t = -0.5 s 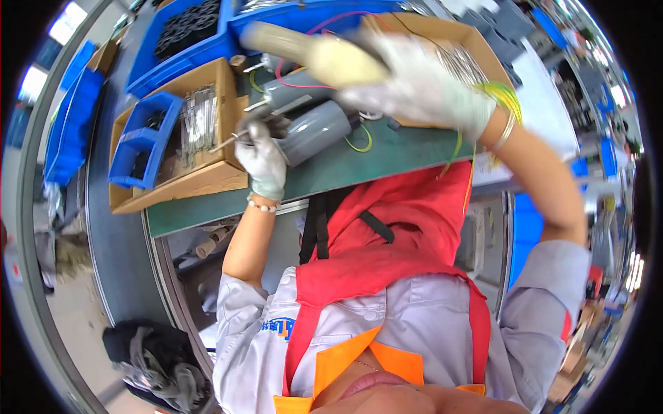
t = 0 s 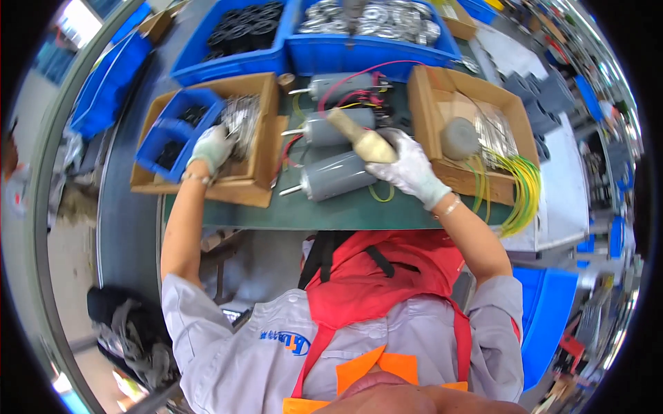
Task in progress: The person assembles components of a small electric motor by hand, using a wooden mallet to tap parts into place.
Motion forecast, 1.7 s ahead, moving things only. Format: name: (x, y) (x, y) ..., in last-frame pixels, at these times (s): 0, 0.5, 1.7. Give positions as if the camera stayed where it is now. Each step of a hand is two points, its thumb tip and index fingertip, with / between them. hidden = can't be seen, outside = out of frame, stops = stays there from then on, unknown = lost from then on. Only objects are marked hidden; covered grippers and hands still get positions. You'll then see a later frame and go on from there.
wooden mallet: (365, 139) (522, 115) (545, 206)
red and black lead wires: (363, 71) (363, 71) (548, 138)
left hand: (233, 134)/(224, 134) (415, 115)/(431, 93) (518, 138)/(515, 133)
right hand: (368, 166)/(378, 135) (518, 129)/(513, 118) (550, 224)/(538, 192)

